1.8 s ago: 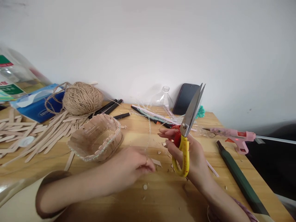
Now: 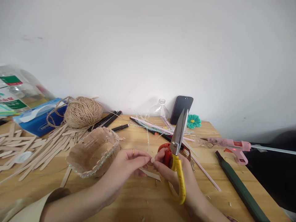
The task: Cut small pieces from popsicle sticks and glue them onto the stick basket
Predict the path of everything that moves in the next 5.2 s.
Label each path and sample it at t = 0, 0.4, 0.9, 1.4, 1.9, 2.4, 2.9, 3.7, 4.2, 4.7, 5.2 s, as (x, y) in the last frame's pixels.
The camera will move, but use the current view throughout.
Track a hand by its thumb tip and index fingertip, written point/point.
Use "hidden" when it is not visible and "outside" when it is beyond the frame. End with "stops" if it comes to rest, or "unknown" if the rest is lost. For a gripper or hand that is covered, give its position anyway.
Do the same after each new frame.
scissors with red and yellow handles: (175, 152) (170, 153) (155, 166) (154, 164) (156, 165) (155, 166) (154, 166) (156, 165) (157, 165) (155, 166) (153, 165)
small round wooden piece: (152, 160) (148, 155) (142, 146) (141, 146) (142, 147) (141, 147) (141, 147) (139, 146) (139, 143) (140, 147) (140, 148)
left hand: (151, 158)/(153, 160) (149, 155)/(147, 157) (142, 146)/(141, 148) (143, 146)/(139, 150) (144, 147)/(140, 151) (144, 148)/(140, 152) (142, 148)/(138, 152) (140, 145)/(138, 148) (141, 144)/(137, 142) (142, 147)/(139, 148) (142, 148)/(139, 151)
right hand: (152, 161)/(158, 163) (152, 163)/(156, 163) (148, 185)/(145, 175) (148, 182)/(146, 176) (149, 187)/(144, 176) (147, 186)/(143, 172) (150, 182)/(153, 181) (148, 182)/(161, 183) (155, 184)/(152, 181) (149, 182)/(146, 176) (144, 183)/(139, 167)

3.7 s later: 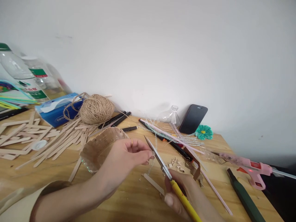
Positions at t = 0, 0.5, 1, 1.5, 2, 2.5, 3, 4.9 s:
left hand: (154, 152)/(151, 155) (156, 152)/(151, 148) (156, 154)/(152, 156) (155, 155)/(152, 158) (154, 157)/(151, 160) (154, 156)/(151, 159) (153, 157)/(151, 159) (154, 154)/(151, 156)
right hand: (163, 196)/(172, 196) (170, 198)/(160, 192) (163, 195)/(154, 184) (159, 195)/(149, 175) (158, 198)/(151, 167) (162, 197)/(152, 173) (162, 196)/(162, 197) (167, 200)/(157, 192)

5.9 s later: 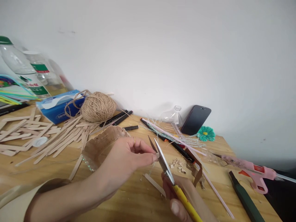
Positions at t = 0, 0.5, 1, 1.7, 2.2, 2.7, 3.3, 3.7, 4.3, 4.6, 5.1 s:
right hand: (172, 204)/(156, 185) (171, 205)/(162, 194) (171, 200)/(157, 186) (165, 200)/(154, 176) unknown

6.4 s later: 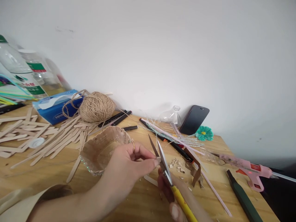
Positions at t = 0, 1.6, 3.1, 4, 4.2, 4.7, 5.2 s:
scissors with red and yellow handles: (170, 181) hidden (186, 170) (197, 174) (199, 174) (170, 182) (171, 181)
small round wooden piece: (159, 160) (159, 157) (160, 164) (165, 180) (165, 174) (161, 156) (160, 156)
left hand: (158, 161)/(153, 162) (155, 158)/(155, 157) (157, 163)/(159, 163) (165, 180)/(163, 184) (164, 175)/(162, 180) (161, 157)/(160, 160) (158, 157)/(157, 160)

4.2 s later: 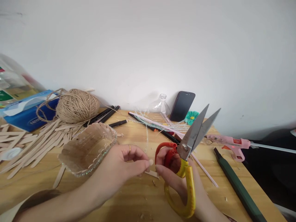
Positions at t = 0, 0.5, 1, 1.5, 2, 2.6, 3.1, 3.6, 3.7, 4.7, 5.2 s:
scissors with red and yellow handles: (183, 155) (157, 168) (156, 168) (156, 167) (156, 168) (157, 168) (158, 167) (163, 160) (163, 159) (160, 159) (160, 154)
small round wooden piece: (151, 162) (143, 145) (143, 145) (143, 146) (143, 146) (141, 148) (140, 145) (139, 143) (139, 145) (140, 142) (134, 144)
left hand: (150, 163)/(148, 167) (144, 146)/(143, 149) (141, 146)/(141, 150) (141, 146)/(141, 151) (143, 147)/(140, 152) (142, 148)/(139, 151) (141, 145)/(139, 148) (141, 143)/(137, 144) (141, 145)/(137, 145) (139, 145)/(142, 143) (136, 142)/(135, 144)
right hand: (154, 167)/(159, 167) (148, 191)/(142, 180) (152, 189)/(149, 183) (151, 189)/(144, 175) (151, 192)/(145, 181) (152, 191)/(155, 185) (150, 193)/(161, 188) (159, 178)/(162, 183) (159, 173)/(161, 182) (158, 169)/(154, 183) (161, 160)/(160, 152)

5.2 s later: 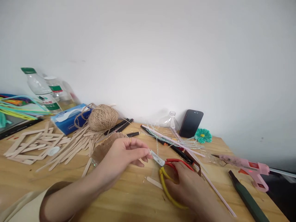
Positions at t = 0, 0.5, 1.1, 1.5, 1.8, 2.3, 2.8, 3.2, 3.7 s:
scissors with red and yellow handles: (169, 168) (163, 167) stops
small round wooden piece: (150, 152) (154, 186) (148, 187) (124, 179) (106, 182) (102, 188) (101, 200) (104, 202) (103, 205)
popsicle stick basket: hidden (107, 163) (102, 169) (104, 171) (98, 190) (100, 196) (100, 207) (103, 212) (100, 216)
left hand: (152, 150)/(151, 152) (156, 182)/(154, 187) (110, 185)/(125, 164) (108, 177)/(105, 181) (101, 189)/(103, 193) (102, 188)/(106, 187) (102, 197)/(104, 199) (105, 200)/(107, 203) (100, 204)/(106, 202)
right hand: (170, 174)/(169, 167) (158, 189)/(156, 188) (152, 190)/(147, 194) (127, 182)/(123, 183) (114, 183)/(108, 182) (107, 193)/(102, 191) (110, 205)/(101, 208) (112, 206)/(103, 211) (110, 206)/(101, 213)

